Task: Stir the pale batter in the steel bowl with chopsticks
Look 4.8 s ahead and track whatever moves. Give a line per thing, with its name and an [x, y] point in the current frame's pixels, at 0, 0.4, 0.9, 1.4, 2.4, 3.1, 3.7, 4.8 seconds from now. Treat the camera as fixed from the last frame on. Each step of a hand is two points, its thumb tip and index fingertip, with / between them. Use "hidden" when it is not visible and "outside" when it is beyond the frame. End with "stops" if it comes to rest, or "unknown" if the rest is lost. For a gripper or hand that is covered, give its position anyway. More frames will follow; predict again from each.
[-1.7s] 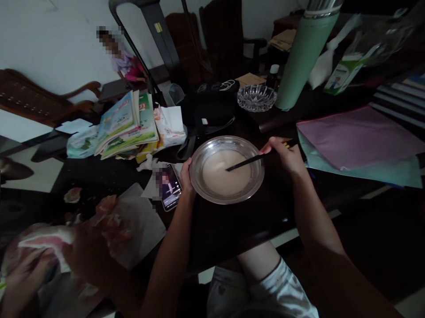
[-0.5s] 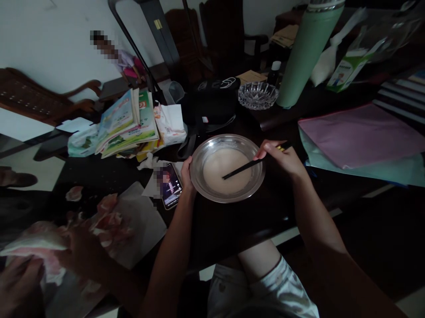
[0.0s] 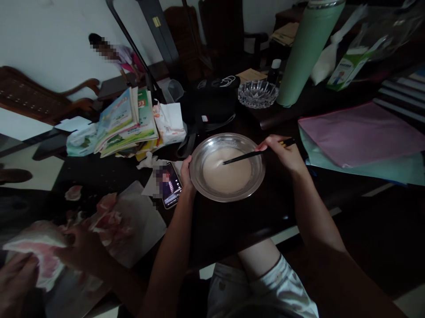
black chopsticks with gold bands: [258, 153] [263, 154] [254, 161] [257, 154] [253, 161] [254, 162] [265, 153] [261, 152]

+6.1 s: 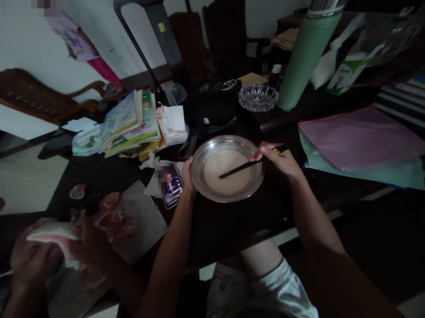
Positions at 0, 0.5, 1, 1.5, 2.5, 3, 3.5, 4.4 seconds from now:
black chopsticks with gold bands: [253, 163] [260, 156] [259, 161] [255, 158] [258, 162] [257, 155] [267, 157] [253, 160]
right hand: [262, 146]/[258, 158] [266, 141]/[262, 155] [265, 144]/[261, 158] [264, 145]/[259, 156] [266, 143]/[261, 157] [266, 142]/[261, 155] [270, 138]/[264, 154] [262, 146]/[258, 158]

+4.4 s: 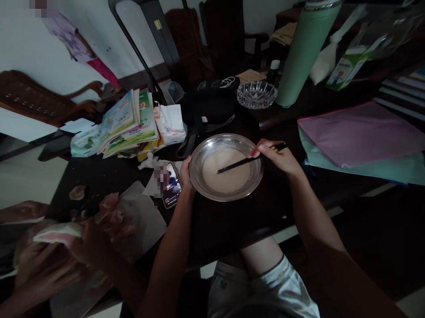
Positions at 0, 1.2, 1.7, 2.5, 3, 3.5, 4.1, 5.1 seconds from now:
black chopsticks with gold bands: [252, 159] [259, 154] [262, 159] [257, 157] [262, 153] [260, 160] [261, 152] [251, 161]
left hand: [192, 155]/[197, 157] [192, 155]/[197, 157] [188, 157]/[193, 159] [188, 160]/[183, 161] [192, 155]/[194, 157] stops
right hand: [261, 145]/[257, 156] [266, 138]/[261, 153] [264, 141]/[261, 156] [262, 142]/[260, 154] [268, 137]/[263, 151] [265, 141]/[261, 156] [267, 138]/[262, 152] [260, 146]/[256, 158]

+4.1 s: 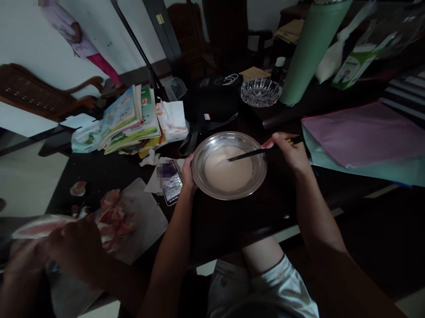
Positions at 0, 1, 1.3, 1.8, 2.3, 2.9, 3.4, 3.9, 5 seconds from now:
black chopsticks with gold bands: [265, 150] [254, 159] [261, 158] [256, 156] [264, 150] [256, 158] [260, 153] [268, 155] [269, 153]
right hand: [271, 136]/[265, 150] [264, 144]/[260, 156] [267, 140]/[262, 155] [265, 141]/[261, 153] [269, 137]/[264, 150] [265, 142]/[261, 154] [267, 139]/[263, 152] [270, 137]/[265, 152] [272, 135]/[266, 151]

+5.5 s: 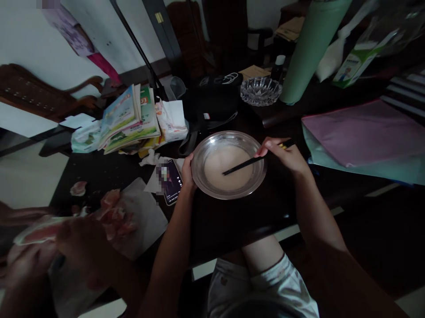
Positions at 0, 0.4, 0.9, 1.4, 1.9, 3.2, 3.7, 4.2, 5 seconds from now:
black chopsticks with gold bands: [258, 158] [255, 159] [259, 150] [268, 153] [258, 159] [257, 156] [265, 151] [268, 154] [261, 159]

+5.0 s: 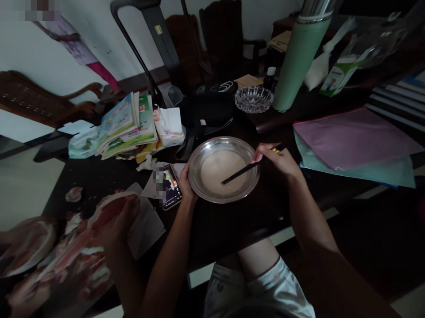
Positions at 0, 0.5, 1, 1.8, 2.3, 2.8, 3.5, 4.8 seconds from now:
left hand: [188, 163]/[193, 164] [188, 163]/[193, 163] [188, 163]/[193, 162] [186, 160]/[191, 153] stops

